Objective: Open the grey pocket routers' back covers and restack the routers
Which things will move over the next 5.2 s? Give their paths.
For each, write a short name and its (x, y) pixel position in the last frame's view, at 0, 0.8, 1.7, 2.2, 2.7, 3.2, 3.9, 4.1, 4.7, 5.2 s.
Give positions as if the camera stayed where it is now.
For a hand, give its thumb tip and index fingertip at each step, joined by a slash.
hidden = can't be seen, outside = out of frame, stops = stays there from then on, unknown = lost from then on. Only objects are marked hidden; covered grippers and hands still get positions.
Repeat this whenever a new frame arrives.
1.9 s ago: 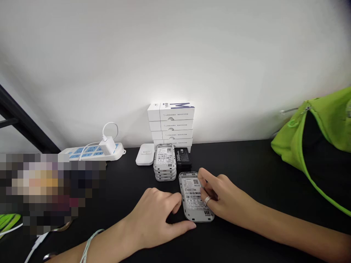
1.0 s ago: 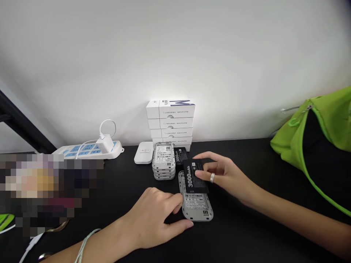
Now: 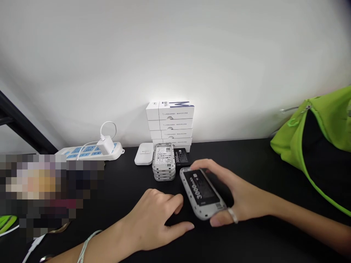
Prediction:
grey pocket router: (202, 192) (202, 162) stops
grey pocket router: (164, 156) (164, 156) (171, 157) (196, 204) (196, 205) (196, 205) (196, 205) (197, 206) (221, 163) (221, 162)
black 3000mAh battery: (202, 188) (202, 159) stops
black 3000mAh battery: (182, 156) (182, 156) (182, 156) (182, 156) (182, 157) (192, 160) (195, 201) (195, 203) (221, 160) (221, 160)
left hand: (190, 225)/(175, 215) (188, 221)/(174, 215) (188, 221)/(173, 216) (195, 239)/(170, 219) (194, 238)/(170, 219) (194, 239)/(170, 220) (193, 234)/(171, 221) (193, 238)/(172, 222) (204, 245)/(172, 221) (200, 242)/(171, 220)
right hand: (212, 225)/(192, 171) (206, 178)/(203, 156) (178, 157)/(184, 151) (203, 198)/(212, 195) (184, 171)/(184, 157) (187, 174)/(185, 152) (200, 228)/(189, 183) (205, 252)/(183, 190) (227, 184)/(211, 149) (227, 177)/(212, 150)

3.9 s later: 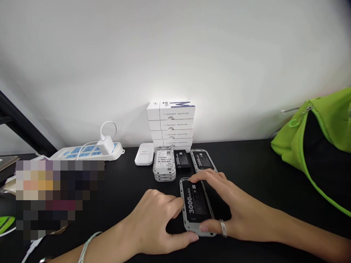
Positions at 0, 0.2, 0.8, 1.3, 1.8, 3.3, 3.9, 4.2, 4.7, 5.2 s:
grey pocket router: (198, 207) (198, 208) (223, 164) (223, 162) stops
grey pocket router: (165, 160) (165, 160) (165, 160) (165, 160) (165, 160) (165, 160) (165, 160) (165, 160) (165, 160) (198, 206)
black 3000mAh battery: (197, 202) (197, 204) (223, 161) (223, 160) hidden hidden hidden hidden (225, 160) (225, 160)
black 3000mAh battery: (182, 159) (182, 159) (182, 159) (182, 159) (182, 159) (184, 161) (185, 161) (185, 161) (198, 193) (197, 202)
left hand: (195, 236)/(173, 222) (195, 240)/(173, 223) (207, 247)/(173, 223) (202, 244)/(173, 221) (200, 243)/(173, 220) (195, 236)/(172, 221) (196, 237)/(173, 221) (196, 237)/(172, 222) (195, 237)/(173, 222) (192, 232)/(174, 222)
right hand: (202, 230)/(191, 184) (207, 255)/(184, 191) (229, 185)/(212, 150) (229, 177)/(214, 151) (194, 154)/(208, 155) (188, 174)/(189, 164) (185, 169)/(183, 162) (184, 170)/(182, 159) (205, 213)/(195, 176) (202, 247)/(184, 192)

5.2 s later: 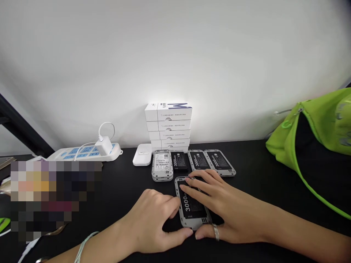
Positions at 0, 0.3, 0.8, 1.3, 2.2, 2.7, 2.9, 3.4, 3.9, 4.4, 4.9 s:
grey pocket router: (193, 204) (193, 205) (192, 195) (196, 208) (247, 202) stops
grey pocket router: (162, 164) (162, 164) (162, 164) (162, 164) (162, 164) (162, 164) (162, 164) (178, 176) (195, 202) stops
black 3000mAh battery: (193, 201) (193, 202) (192, 192) (196, 204) (247, 198) (249, 202) stops
black 3000mAh battery: (179, 160) (179, 160) (179, 160) (179, 160) (179, 160) (179, 160) (179, 160) (179, 160) (179, 160) (181, 162) (194, 190)
right hand: (198, 244)/(181, 192) (197, 242)/(179, 191) (201, 229)/(185, 184) (207, 250)/(184, 189) (269, 232)/(238, 195) (190, 198)/(179, 171) (170, 191)/(163, 156) (184, 200)/(174, 153) (192, 194)/(183, 160) (181, 176)/(175, 148) (203, 211)/(190, 170)

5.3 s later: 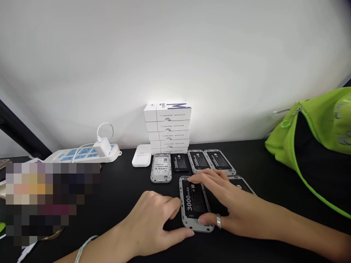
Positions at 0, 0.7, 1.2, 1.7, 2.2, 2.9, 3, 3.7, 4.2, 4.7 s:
grey pocket router: (196, 204) (204, 211) (219, 201) stops
grey pocket router: (161, 168) (161, 168) (161, 168) (161, 168) (180, 174) (186, 201) (186, 201) (186, 198) (187, 197) (202, 169)
black 3000mAh battery: (196, 199) (205, 207) (219, 197) stops
black 3000mAh battery: (180, 163) (180, 163) (180, 163) hidden hidden (183, 163) (183, 164) (185, 190) (186, 194) (202, 166)
left hand: (190, 231)/(169, 222) (196, 232)/(170, 223) (190, 225)/(169, 222) (181, 211)/(169, 222) (187, 217)/(163, 219) (193, 232)/(166, 213) (192, 232)/(167, 212) (189, 224)/(167, 213) (192, 222)/(168, 211) (181, 200)/(167, 211)
right hand: (199, 217)/(188, 183) (213, 253)/(181, 201) (223, 237)/(198, 198) (162, 189)/(159, 158) (185, 197)/(179, 154) (190, 175)/(176, 158) (188, 174)/(174, 156) (194, 211)/(183, 175) (192, 233)/(174, 186) (208, 194)/(193, 153)

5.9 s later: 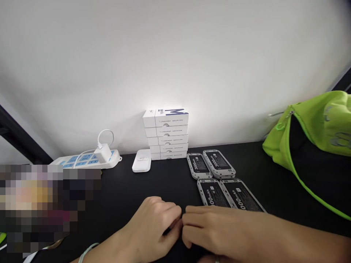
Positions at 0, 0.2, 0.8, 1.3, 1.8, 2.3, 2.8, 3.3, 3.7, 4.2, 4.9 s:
grey pocket router: (199, 165) (199, 165) (199, 165) (199, 165) (199, 165) (198, 165) (198, 166) (201, 204) (191, 221) (175, 192) (163, 170)
grey pocket router: (216, 201) (216, 201) (203, 219) (188, 227) (168, 190) (162, 172) (160, 173) (157, 169) stops
black 3000mAh battery: (199, 164) (199, 164) (199, 164) (199, 164) (198, 164) (198, 164) (198, 164) (201, 200) (192, 218) (183, 177) (180, 166)
black 3000mAh battery: (215, 197) (215, 197) (203, 215) (188, 221) (192, 172) (182, 172) (178, 167) (178, 167) (178, 167) hidden hidden
left hand: (177, 221)/(171, 231) (178, 218)/(169, 231) outside/(180, 209) outside/(182, 192) (174, 206)/(164, 172) (158, 185)/(164, 173) (159, 187)/(165, 172) (190, 243)/(183, 190) (196, 262)/(186, 193) (179, 218)/(169, 178) (159, 184)/(163, 169)
right hand: outside/(196, 255) (227, 250)/(204, 199) (207, 252)/(193, 192) (200, 253)/(193, 200) (190, 167)/(193, 166) (181, 180)/(179, 166) (202, 186)/(192, 156) (214, 239)/(195, 189) (200, 252)/(190, 208) (187, 183)/(185, 165) (185, 174)/(177, 155)

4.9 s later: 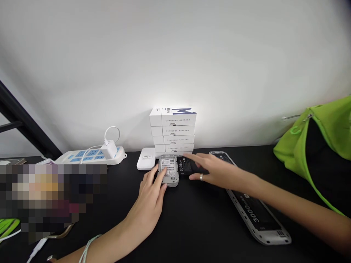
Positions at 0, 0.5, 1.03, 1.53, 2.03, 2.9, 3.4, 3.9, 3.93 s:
grey pocket router: (225, 168) (225, 168) (225, 168) (225, 168) (225, 168) (227, 177) stops
grey pocket router: (258, 215) (258, 215) (258, 215) (258, 215) (258, 215) (258, 215) (241, 235) outside outside
grey pocket router: (224, 162) (213, 188) (198, 221) (186, 200) (168, 170) stops
black 3000mAh battery: hidden hidden (224, 164) (224, 164) (225, 167) (226, 172) stops
black 3000mAh battery: (258, 211) (258, 211) (258, 211) (258, 211) (258, 211) (258, 211) (242, 232) outside outside
black 3000mAh battery: (223, 160) (213, 182) (197, 215) (196, 202) (188, 167) (184, 169) stops
left hand: (163, 183)/(167, 168) (175, 196)/(179, 173) outside/(186, 185) (190, 226)/(174, 171) (171, 182)/(167, 165) (181, 203)/(185, 178) (186, 218)/(196, 197) outside/(196, 191) outside/(195, 190)

